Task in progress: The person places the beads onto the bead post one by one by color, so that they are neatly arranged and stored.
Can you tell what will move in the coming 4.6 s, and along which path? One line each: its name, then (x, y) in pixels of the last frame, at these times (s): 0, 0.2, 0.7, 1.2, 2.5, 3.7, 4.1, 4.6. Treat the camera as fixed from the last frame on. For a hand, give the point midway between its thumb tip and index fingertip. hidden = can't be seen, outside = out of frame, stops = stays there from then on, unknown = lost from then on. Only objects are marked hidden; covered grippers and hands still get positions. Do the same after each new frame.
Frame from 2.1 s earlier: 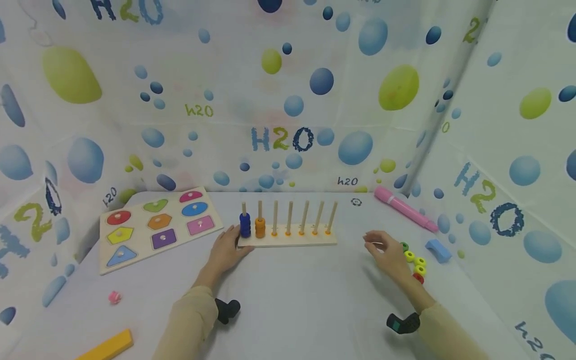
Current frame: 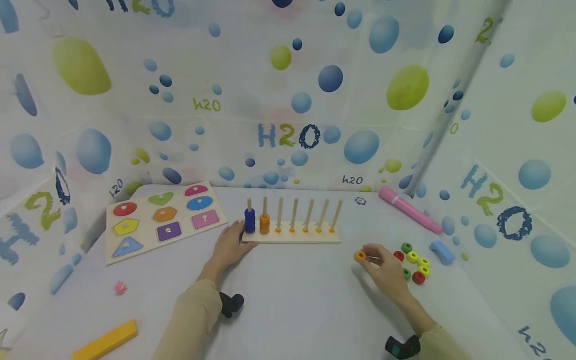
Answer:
orange bead: (360, 256) (337, 243) (292, 208) (270, 197) (265, 212) stops
yellow bead: (386, 262) (386, 262) (386, 262) (386, 262) (386, 262) (389, 264) (376, 255) (322, 229)
right hand: (354, 253) (331, 241) (286, 207) (264, 194) (302, 203) (379, 261) (367, 252) (314, 226)

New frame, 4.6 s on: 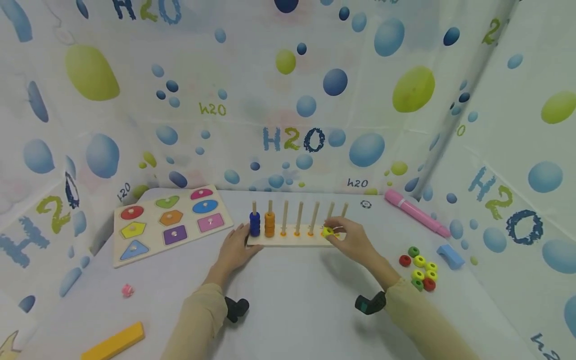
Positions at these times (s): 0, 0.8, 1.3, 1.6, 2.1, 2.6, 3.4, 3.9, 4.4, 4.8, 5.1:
yellow bead: (327, 232) (287, 200) (284, 232) stops
yellow bead: (419, 261) (419, 261) (419, 261) (419, 261) (419, 261) (419, 261) (419, 260) (399, 241) (333, 206) (297, 199) (287, 199)
right hand: (319, 229) (278, 197) (293, 198) (319, 213) (380, 239) (418, 255) (413, 258) (391, 239) (326, 206) (290, 198) (281, 199)

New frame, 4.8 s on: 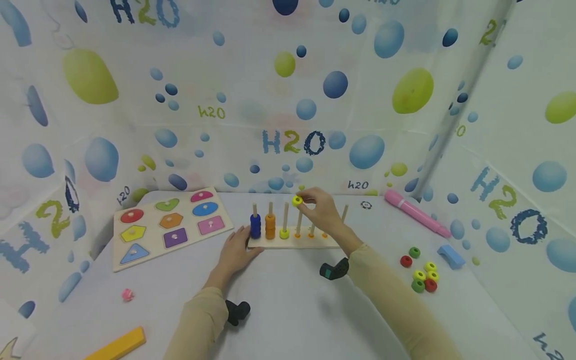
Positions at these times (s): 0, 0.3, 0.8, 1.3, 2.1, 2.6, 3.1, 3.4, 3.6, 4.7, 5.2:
yellow bead: (297, 201) (287, 201) (286, 205) (285, 229) stops
yellow bead: (430, 267) (430, 267) (430, 267) (430, 267) (430, 267) (430, 267) (430, 267) (436, 267) (434, 267) (364, 213) (313, 199)
right hand: (290, 200) (281, 201) (281, 200) (282, 200) (361, 216) (407, 252) (433, 265) (429, 262) (425, 262) (356, 210) (304, 197)

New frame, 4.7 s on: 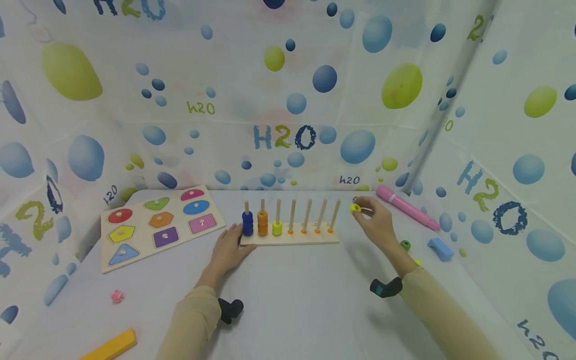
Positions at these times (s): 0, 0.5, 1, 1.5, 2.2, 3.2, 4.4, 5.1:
yellow bead: (356, 208) (305, 196) (282, 198) (277, 221) stops
yellow bead: (418, 262) (418, 262) (418, 262) (418, 262) (418, 262) (419, 265) (381, 242) (302, 208)
right hand: (347, 206) (296, 193) (273, 195) (273, 195) (339, 210) (409, 261) (373, 237) (295, 204)

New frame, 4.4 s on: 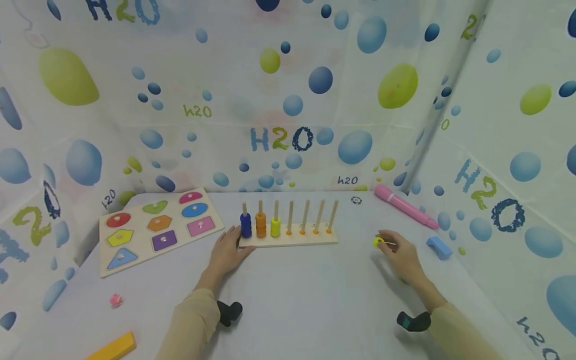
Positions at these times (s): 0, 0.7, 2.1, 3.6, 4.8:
yellow bead: (379, 242) (299, 209) (276, 217) stops
yellow bead: (405, 267) (405, 267) (405, 267) (407, 265) (331, 222)
right hand: (371, 237) (292, 206) (297, 207) (393, 259) (320, 218)

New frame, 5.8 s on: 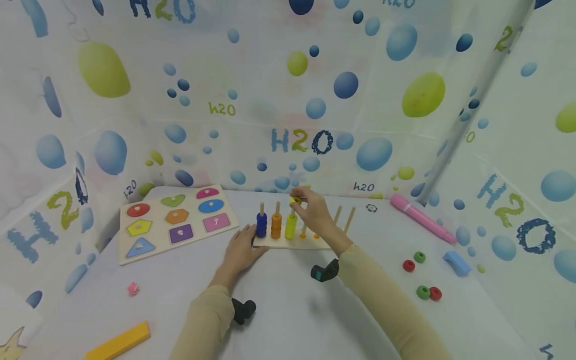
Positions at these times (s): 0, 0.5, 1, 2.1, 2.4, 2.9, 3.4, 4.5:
yellow bead: (294, 201) (293, 213) stops
green bead: (419, 257) (419, 257) (419, 257) (415, 254) (399, 233) (352, 205) (313, 202) (305, 234)
right hand: (284, 198) (294, 200) (342, 223) (407, 248) (391, 228) (346, 201) (306, 200) (355, 228)

